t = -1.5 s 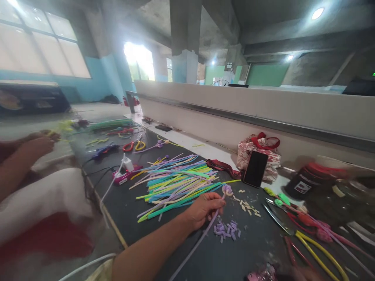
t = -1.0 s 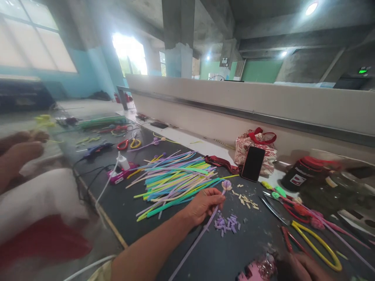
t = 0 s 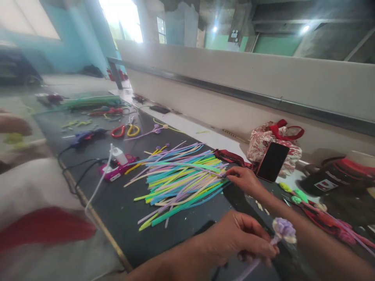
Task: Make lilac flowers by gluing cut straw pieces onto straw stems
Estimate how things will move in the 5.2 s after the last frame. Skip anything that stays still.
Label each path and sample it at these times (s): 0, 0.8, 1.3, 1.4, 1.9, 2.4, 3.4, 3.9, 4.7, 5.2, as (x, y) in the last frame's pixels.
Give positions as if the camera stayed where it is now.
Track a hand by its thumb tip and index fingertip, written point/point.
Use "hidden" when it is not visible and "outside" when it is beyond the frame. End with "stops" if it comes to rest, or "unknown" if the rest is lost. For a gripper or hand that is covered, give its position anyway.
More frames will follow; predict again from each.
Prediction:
purple stem with lilac flower head: (258, 261) (246, 253) (241, 246) (241, 243) (238, 239) (237, 232) (233, 229) (245, 244) (310, 257) (306, 242)
plain light purple stem: hidden hidden hidden hidden hidden hidden (296, 118) (320, 159) outside outside
left hand: (275, 252)/(271, 251) (266, 230)/(259, 231) (262, 222)/(255, 223) (261, 220)/(255, 221) (258, 217)/(253, 219) (253, 211)/(249, 214) (248, 201)/(241, 203) (265, 210)/(256, 209) (352, 214)/(326, 214) (340, 209)/(321, 202)
right hand: (228, 175)/(226, 176) (227, 163)/(227, 161) (219, 173)/(220, 172) (217, 170)/(218, 169) (219, 167)/(219, 165) (214, 163)/(215, 162) (316, 110)/(313, 110) unknown

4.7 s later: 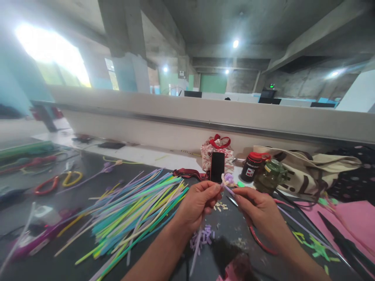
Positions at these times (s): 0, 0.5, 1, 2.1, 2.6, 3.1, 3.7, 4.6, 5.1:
purple stem with lilac flower head: (203, 222) (203, 214) (201, 197) (221, 179) (213, 188) (212, 191) (207, 192) stops
plain light purple stem: (249, 209) (246, 209) (270, 214) (300, 266) (306, 272) (305, 270) (300, 269) outside (260, 277)
left hand: (223, 186)/(220, 192) (220, 186)/(217, 186) (207, 175)/(207, 176) (227, 179)/(227, 179) (218, 189)/(217, 190) (218, 193)/(217, 190) (229, 225)/(226, 232) (226, 230)/(224, 224) outside/(236, 259)
right hand: (234, 197)/(229, 197) (229, 191)/(225, 193) (251, 203)/(251, 210) (261, 236)/(260, 240) (260, 236)/(259, 240) (260, 236)/(259, 240) (262, 244)/(259, 244) (266, 250)/(263, 251) outside

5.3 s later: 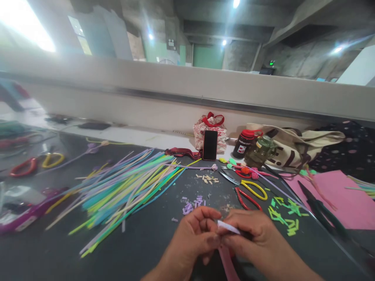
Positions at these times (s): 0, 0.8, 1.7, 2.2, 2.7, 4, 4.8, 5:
plain light purple stem: (237, 231) (236, 224) hidden hidden hidden (258, 213) (236, 230) (260, 205)
left hand: (224, 237)/(219, 220) (221, 231)/(215, 223) (216, 239)/(214, 218) (219, 237)/(218, 219) (225, 241)/(223, 221) (186, 200)/(191, 206) (176, 198)/(179, 193) (185, 195)/(186, 199)
right hand: (223, 240)/(220, 251) (237, 224)/(227, 223) unknown

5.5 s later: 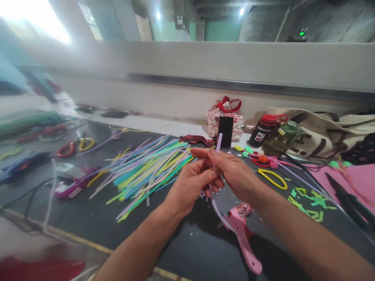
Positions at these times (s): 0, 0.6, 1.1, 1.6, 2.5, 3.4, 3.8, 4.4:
plain light purple stem: (212, 186) (192, 210) (197, 219) (203, 212) (206, 212) (208, 211) (208, 209) (209, 213)
left hand: (222, 170)/(221, 177) (218, 185)/(218, 192) (227, 188)/(227, 190) (226, 184)/(225, 190) (228, 189)/(222, 194) (226, 189)/(222, 192) (225, 188)/(221, 194) (227, 196)/(225, 204)
right hand: (209, 149)/(192, 153) (233, 167)/(224, 165) (234, 184)/(229, 187) (231, 183)/(227, 185) (223, 188)/(221, 187) (224, 186)/(222, 186) (225, 187)/(222, 188) (226, 196)/(226, 197)

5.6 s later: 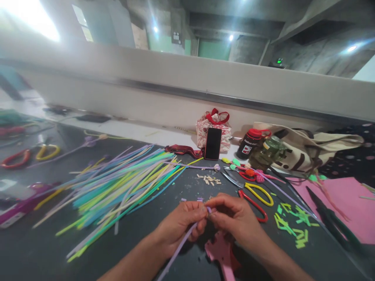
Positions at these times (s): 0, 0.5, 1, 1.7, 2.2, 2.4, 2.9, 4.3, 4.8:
plain light purple stem: (185, 238) (182, 246) (174, 254) (181, 254) (179, 254) (177, 254) (177, 260) (190, 260) (189, 254)
left hand: (211, 210)/(208, 220) (212, 218)/(205, 226) (214, 214)/(208, 211) (213, 216)/(209, 222) (210, 216)/(207, 219) (209, 214)/(206, 218) (210, 215)/(205, 215) (212, 212)/(213, 234) (214, 213)/(211, 221)
right hand: (209, 216)/(205, 212) (210, 220)/(211, 221) (214, 211)/(210, 212) (211, 214)/(213, 216) (210, 212)/(207, 215) (213, 202)/(210, 207) (209, 213)/(208, 214) (212, 209)/(211, 214) (211, 205)/(208, 213)

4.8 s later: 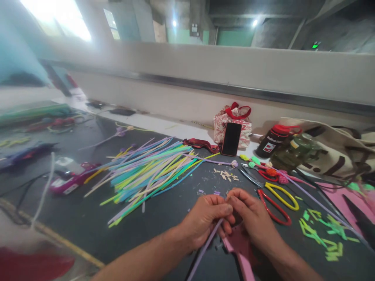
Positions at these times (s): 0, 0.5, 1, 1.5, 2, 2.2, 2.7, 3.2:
plain light purple stem: (209, 240) (210, 229) (207, 233) (207, 234) (200, 236) (197, 241) stops
right hand: (230, 198)/(227, 205) (229, 198)/(224, 196) (232, 195)/(229, 204) (231, 199)/(228, 199) (235, 196)/(229, 199) (233, 203)/(232, 206) (231, 206)/(229, 209) (232, 206)/(230, 211)

